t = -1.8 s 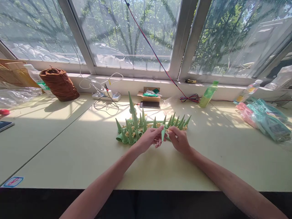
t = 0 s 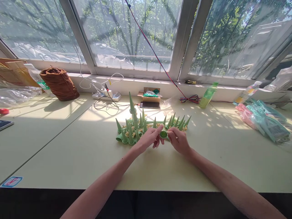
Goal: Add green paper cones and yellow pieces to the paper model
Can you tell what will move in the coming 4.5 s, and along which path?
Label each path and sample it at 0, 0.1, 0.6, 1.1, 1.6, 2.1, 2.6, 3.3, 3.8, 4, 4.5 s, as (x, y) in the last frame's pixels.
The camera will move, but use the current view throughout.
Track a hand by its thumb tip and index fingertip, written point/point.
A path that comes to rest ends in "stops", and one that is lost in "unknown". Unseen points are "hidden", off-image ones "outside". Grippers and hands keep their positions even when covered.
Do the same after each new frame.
green paper cone: (164, 134) (164, 134) (164, 128) (166, 130) (165, 136) (165, 133) (166, 129) (165, 134) (164, 129) (165, 129) (166, 127)
left hand: (163, 125)/(164, 142) (164, 126)/(164, 141) (168, 133)/(161, 139) (167, 135)/(167, 134) (163, 127)/(163, 142) (169, 133)/(164, 138) (166, 132)/(166, 127) (165, 128)/(164, 141) (169, 137)/(161, 141) (168, 138)/(161, 140) (167, 135)/(167, 130)

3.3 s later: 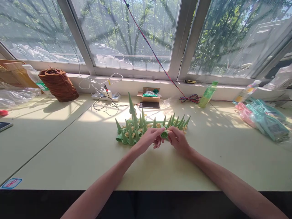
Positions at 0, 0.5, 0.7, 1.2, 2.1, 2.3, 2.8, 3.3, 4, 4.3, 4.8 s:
green paper cone: (165, 134) (164, 129) stops
left hand: (165, 128)/(164, 141) (169, 137)/(161, 140) (168, 138)/(161, 139) (167, 135)/(167, 130) (165, 133)/(166, 127) (166, 132)/(168, 127) (166, 131)/(168, 126) (167, 133)/(166, 127) (166, 132)/(167, 126) (165, 131)/(166, 128) (165, 131)/(164, 131)

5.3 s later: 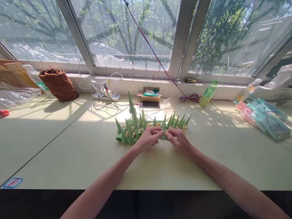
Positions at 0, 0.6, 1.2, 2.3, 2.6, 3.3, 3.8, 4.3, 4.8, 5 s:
left hand: (165, 131)/(164, 135) (168, 134)/(165, 129) (166, 135)/(168, 130) (168, 134)/(165, 127) (167, 134)/(167, 128) (167, 133)/(168, 137) (167, 134)/(168, 139) (167, 134)/(168, 140) (166, 131)/(165, 140) (167, 131)/(164, 139)
right hand: (167, 133)/(174, 138) (169, 128)/(172, 135) (169, 128)/(173, 137) (168, 128)/(172, 137) (169, 129)/(174, 137) (164, 133)/(173, 139) stops

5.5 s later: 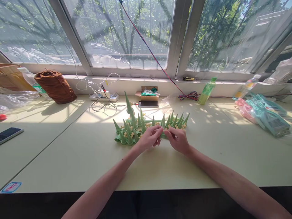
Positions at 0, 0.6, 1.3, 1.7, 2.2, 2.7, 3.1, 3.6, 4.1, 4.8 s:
green paper cone: (163, 125) (159, 125) (156, 123) (157, 123) (157, 124) (156, 125) (156, 126) (159, 130) stops
small yellow paper piece: hidden (156, 141) (156, 140) (158, 139) (159, 138) (161, 138) (166, 128) (167, 123) stops
left hand: (164, 129)/(163, 135) (162, 128)/(159, 129) (158, 125)/(158, 124) (159, 126)/(158, 126) (159, 127)/(159, 126) (160, 128)/(158, 129) (160, 130)/(157, 131) (161, 136)/(161, 136) (164, 138)/(162, 132) (161, 132)/(161, 134)
right hand: (165, 131)/(174, 139) (166, 128)/(167, 135) (159, 142)/(156, 142) (160, 140)/(158, 141) (161, 139)/(158, 137) (163, 138)/(164, 140) (167, 131)/(168, 132) (169, 126)/(167, 125) stops

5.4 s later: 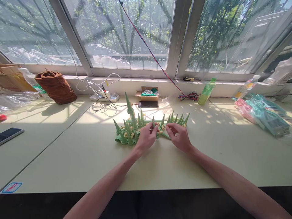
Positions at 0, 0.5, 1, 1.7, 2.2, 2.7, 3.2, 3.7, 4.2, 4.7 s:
small yellow paper piece: (165, 127) (162, 130) (161, 131) stops
right hand: (167, 128)/(166, 129) (165, 130)/(163, 130) (162, 133)/(161, 131) (163, 131)/(165, 137) (163, 132)/(162, 134) (163, 132)/(162, 132) (162, 133)/(162, 132) (162, 134)/(162, 132) (162, 133)/(162, 132) (163, 132)/(165, 138)

